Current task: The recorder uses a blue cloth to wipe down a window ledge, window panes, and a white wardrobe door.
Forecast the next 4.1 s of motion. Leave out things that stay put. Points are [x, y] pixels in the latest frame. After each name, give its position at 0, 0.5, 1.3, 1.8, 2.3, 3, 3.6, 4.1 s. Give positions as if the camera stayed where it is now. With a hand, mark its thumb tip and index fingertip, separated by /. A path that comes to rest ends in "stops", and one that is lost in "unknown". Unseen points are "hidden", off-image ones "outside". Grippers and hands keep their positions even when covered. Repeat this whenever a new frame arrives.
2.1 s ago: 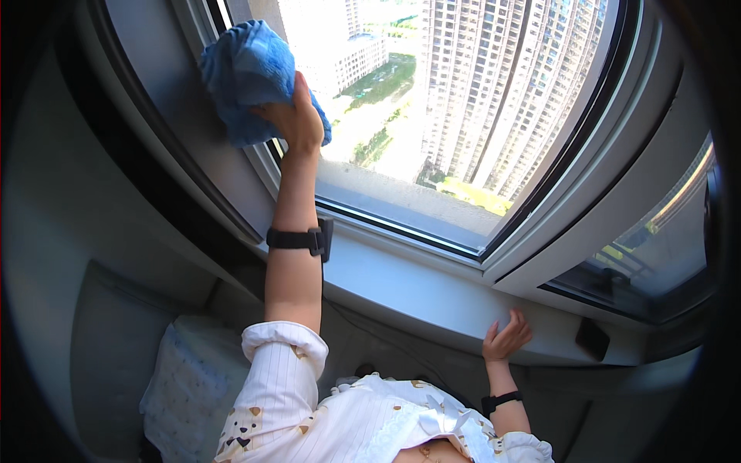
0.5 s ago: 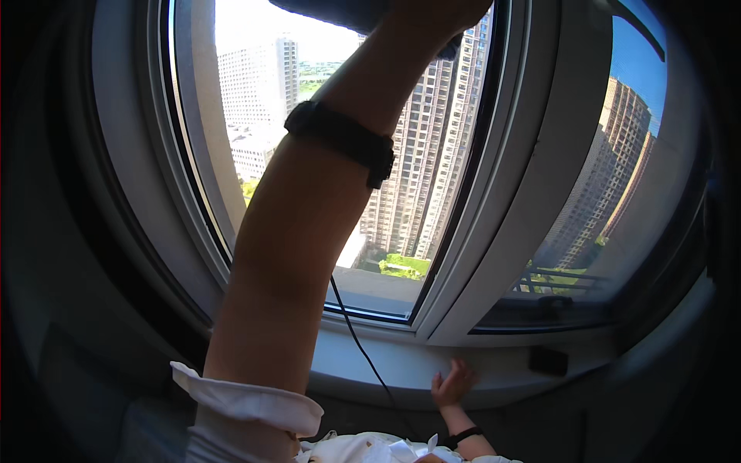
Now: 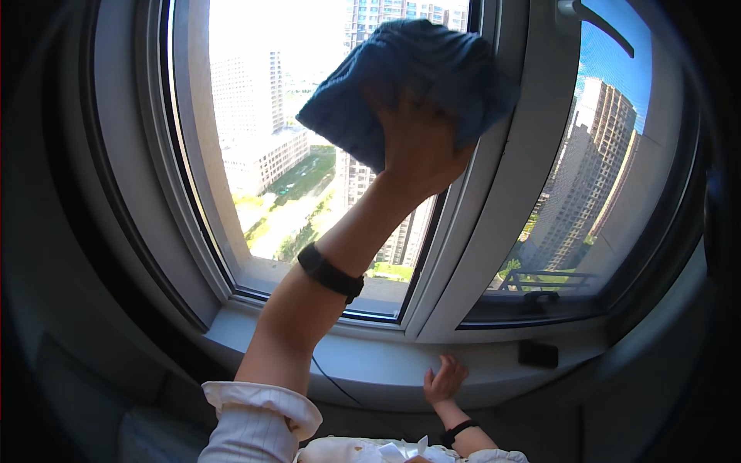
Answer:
blue cloth: [405, 83] [393, 191] [498, 158] [507, 317] [598, 107] [571, 140] [595, 95] [604, 111]
left hand: [473, 138]/[445, 112] [428, 216]/[405, 176] [527, 217]/[518, 187] [523, 319]/[509, 313] [502, 312]/[505, 246] [421, 335]/[414, 295] [397, 353]/[388, 321] [385, 362]/[375, 331]
right hand: [430, 369]/[442, 354] [430, 365]/[442, 351] [450, 354]/[468, 340] [438, 367]/[516, 321] [566, 94]/[606, 69] [549, 153]/[561, 95] [572, 81]/[577, 35] [576, 100]/[626, 80]

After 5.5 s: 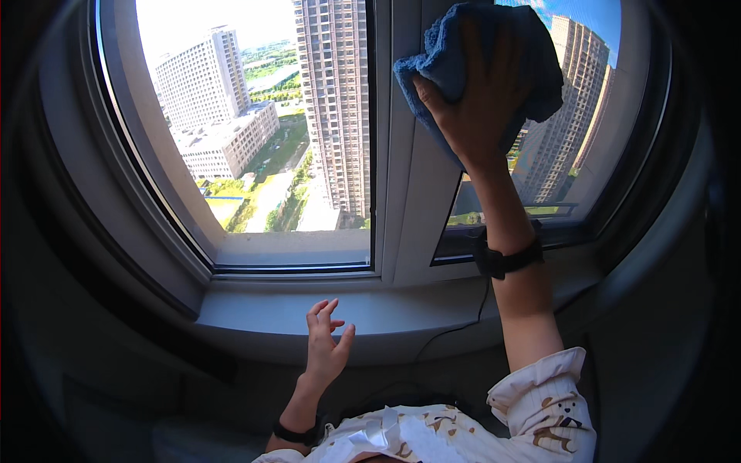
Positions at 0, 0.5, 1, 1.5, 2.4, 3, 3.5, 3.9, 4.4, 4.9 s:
blue cloth: [480, 72] [444, 230] [533, 189] [593, 190] [542, 201] [423, 315] [425, 341] [419, 351] [438, 328] [430, 314]
left hand: [352, 324]/[337, 298] [330, 339]/[318, 315] [357, 331]/[349, 308] [422, 324]/[416, 303] [424, 313]/[417, 289] [383, 325]/[308, 300] [370, 316]/[365, 289] [392, 340]/[378, 326] [420, 329]/[396, 308] [395, 303]/[373, 297]
right hand: [410, 77]/[466, 22] [400, 246]/[424, 213] [508, 183]/[545, 167] [588, 170]/[611, 174] [536, 204]/[544, 188] [460, 276]/[415, 273] [436, 303]/[418, 300] [458, 304]/[424, 312] [473, 316]/[467, 299] [422, 335]/[421, 302]

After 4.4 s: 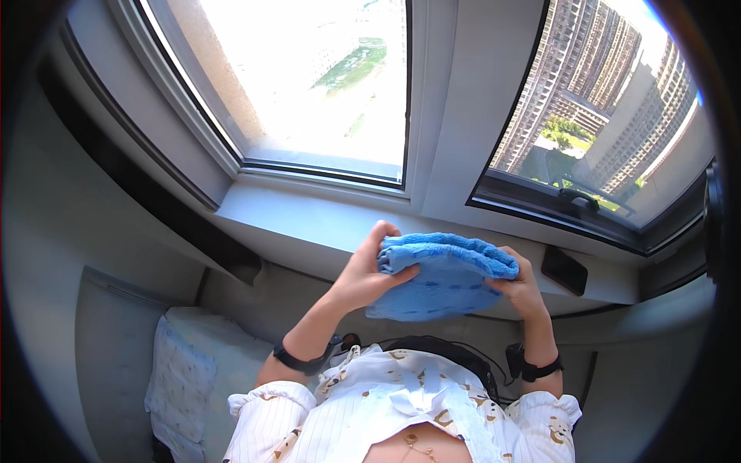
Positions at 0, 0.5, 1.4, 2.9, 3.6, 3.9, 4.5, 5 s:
blue cloth: [440, 274] [447, 259] [445, 259] [270, 214] [329, 229] [419, 250] [424, 254] [435, 256]
left hand: [418, 268]/[402, 236] [415, 236]/[395, 222] [167, 434]/outside [187, 296]/[212, 278] [240, 269]/[267, 259] [395, 273]/[401, 254] [545, 288]/[563, 257] [546, 281]/[561, 247]
right hand: [483, 278]/[485, 256] [430, 279]/[440, 243] [426, 281]/[436, 244] [263, 236]/[257, 201] [329, 261]/[314, 222] [405, 277]/[400, 241] [416, 280]/[410, 251] [425, 277]/[421, 252]

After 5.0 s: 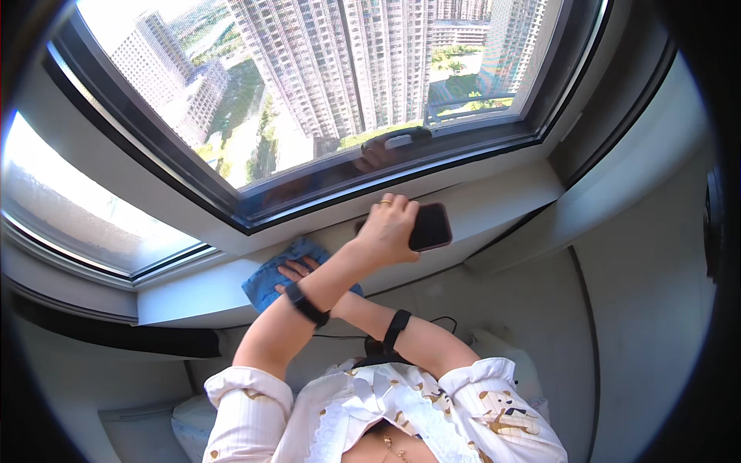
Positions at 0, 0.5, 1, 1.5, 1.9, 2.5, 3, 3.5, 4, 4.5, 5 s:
blue cloth: [292, 278] [353, 262] [455, 226] [520, 194] [542, 189] [523, 166] [579, 136] [557, 109] [564, 102] hidden outside
black smartphone: [408, 229] [292, 274] [315, 267] stops
left hand: [413, 249]/[413, 204] [298, 297]/[288, 252] [320, 286]/[312, 248] [316, 284]/[310, 243] [421, 261]/[419, 231] [436, 247]/[428, 221] [432, 243]/[423, 219] [429, 245]/[419, 220] stops
right hand: [292, 301]/[277, 281] [361, 289]/[328, 270] [466, 251]/[448, 224] [519, 207]/[515, 184] [549, 193]/[545, 186] [520, 169]/[529, 160] [587, 141]/[584, 133] [527, 108]/[537, 99] [546, 99]/[552, 86] unknown

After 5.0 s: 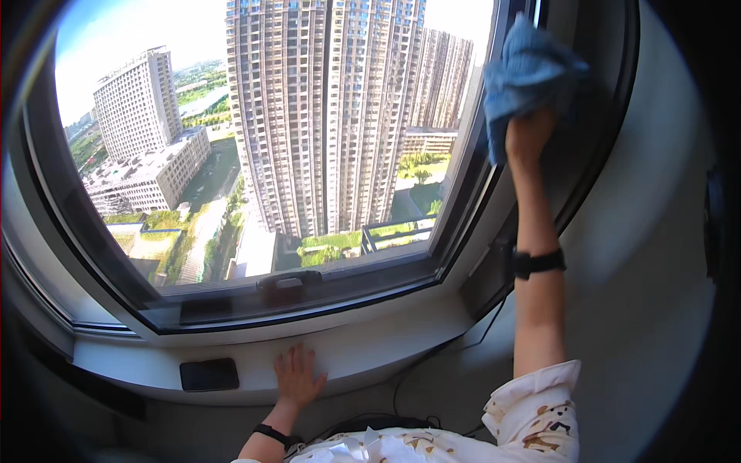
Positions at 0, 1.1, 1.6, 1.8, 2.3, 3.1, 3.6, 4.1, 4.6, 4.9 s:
blue cloth: [530, 79] [77, 54] outside outside hidden [66, 49] outside outside [81, 106] [274, 27]
left hand: [322, 371]/[311, 351] [330, 381]/[325, 357] [332, 375]/[321, 351] [335, 374]/[321, 350] [336, 382]/[329, 358] [308, 418]/[306, 392] [290, 416]/[284, 392] [281, 426]/[279, 402] [294, 431]/[293, 406] [330, 427]/[333, 404]
right hand: [512, 84]/[523, 67] [71, 84]/[56, 60] outside outside unknown

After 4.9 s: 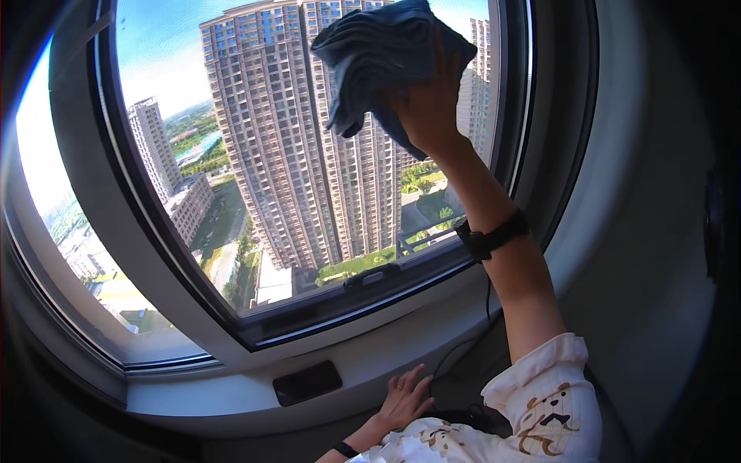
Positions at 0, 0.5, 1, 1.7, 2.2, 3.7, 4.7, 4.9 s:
blue cloth: [391, 67] [506, 132] [362, 228] [478, 237] [528, 235] [565, 118] [444, 315] [420, 331]
left hand: [432, 397]/[430, 374] [419, 389]/[410, 371] [413, 396]/[406, 376] [415, 391]/[407, 374] [432, 373]/[429, 354] [452, 344]/[442, 326] [400, 403]/[384, 392] [380, 410]/[365, 403]
right hand: [373, 90]/[387, 48] [492, 137]/[496, 126] [353, 246]/[363, 218] [461, 240]/[470, 227] [506, 237]/[513, 228] [569, 136]/[571, 123] [449, 323]/[437, 305] [420, 344]/[411, 322]

